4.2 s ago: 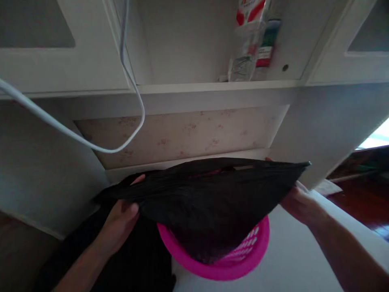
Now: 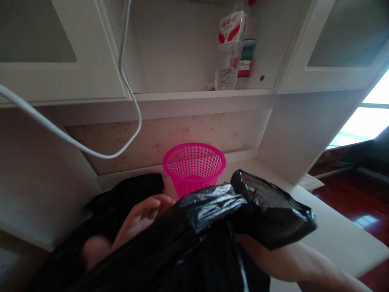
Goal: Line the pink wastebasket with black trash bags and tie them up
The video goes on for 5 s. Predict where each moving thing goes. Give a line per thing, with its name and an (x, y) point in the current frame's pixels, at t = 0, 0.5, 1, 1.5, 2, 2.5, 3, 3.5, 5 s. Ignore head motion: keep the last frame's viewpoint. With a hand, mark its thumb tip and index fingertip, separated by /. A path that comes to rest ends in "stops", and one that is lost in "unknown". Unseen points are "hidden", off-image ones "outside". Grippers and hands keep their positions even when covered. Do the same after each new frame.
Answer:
black trash bag: hidden (182, 239) (189, 230) (187, 234) (194, 248) (201, 260) (204, 264) (200, 279) (203, 263)

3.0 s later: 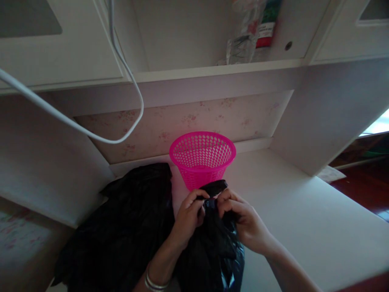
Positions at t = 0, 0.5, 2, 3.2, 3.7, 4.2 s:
black trash bag: (213, 251) (209, 265) (212, 254) (218, 252) (224, 250) (221, 246)
left hand: (206, 201)/(207, 199) (222, 230)/(222, 223) unknown
right hand: (218, 221)/(221, 224) (208, 230)/(198, 202) (237, 252)/(233, 256) (225, 224)/(210, 205) (221, 201)/(219, 200) (227, 181)/(226, 181)

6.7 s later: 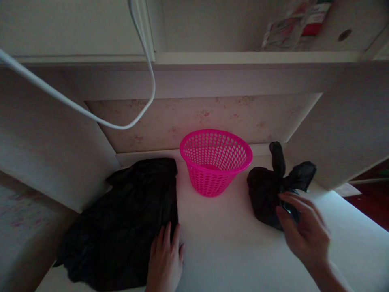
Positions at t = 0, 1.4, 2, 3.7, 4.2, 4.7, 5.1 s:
black trash bag: (274, 193) (289, 209) stops
black trash bag: (125, 227) (147, 244) (159, 230) (213, 175) (217, 147) (211, 169) (203, 181)
left hand: (174, 242)/(178, 227) (138, 203)/(137, 202) (144, 237)/(160, 241) (212, 112)/(219, 111) (219, 122)/(210, 112) (168, 148)/(166, 142) (171, 141)/(178, 145)
right hand: (276, 208)/(277, 198) (181, 233)/(169, 216) (179, 247)/(173, 216) (269, 139)/(237, 152) (232, 139)/(224, 137) (281, 146)/(266, 147) (241, 176)/(231, 167)

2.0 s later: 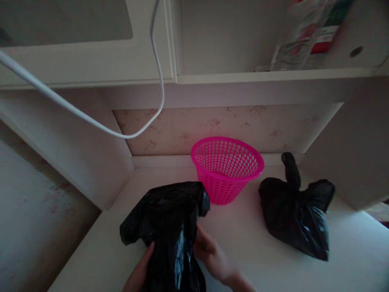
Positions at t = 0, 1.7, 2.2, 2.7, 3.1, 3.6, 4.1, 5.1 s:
black trash bag: (170, 231) (227, 181) (230, 154) (225, 175) (217, 187) (214, 194) (223, 193) (232, 189)
left hand: (157, 235)/(170, 242) (225, 122)/(232, 121) (231, 131)/(222, 122) (183, 153)/(182, 147) (187, 146)/(191, 151) (188, 168)/(185, 150) (194, 170)/(190, 152) (206, 176)/(201, 160)
right hand: (189, 248)/(184, 219) (279, 148)/(248, 159) (244, 147)/(236, 145) (294, 155)/(279, 156) (253, 184)/(242, 175) (230, 185)/(219, 176) (264, 161)/(258, 148) (258, 163)/(256, 151)

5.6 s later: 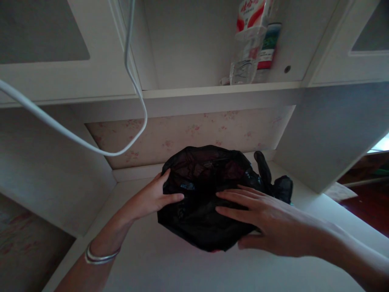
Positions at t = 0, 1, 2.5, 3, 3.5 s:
black trash bag: (205, 197) (205, 203) (210, 227) stops
pink plastic wastebasket: (222, 233) (248, 244) hidden hidden hidden
left hand: (186, 195)/(185, 167) (152, 188)/(154, 189) (161, 185)/(162, 189) unknown
right hand: (238, 241)/(214, 211) (257, 202)/(253, 207) (245, 174)/(230, 172) unknown

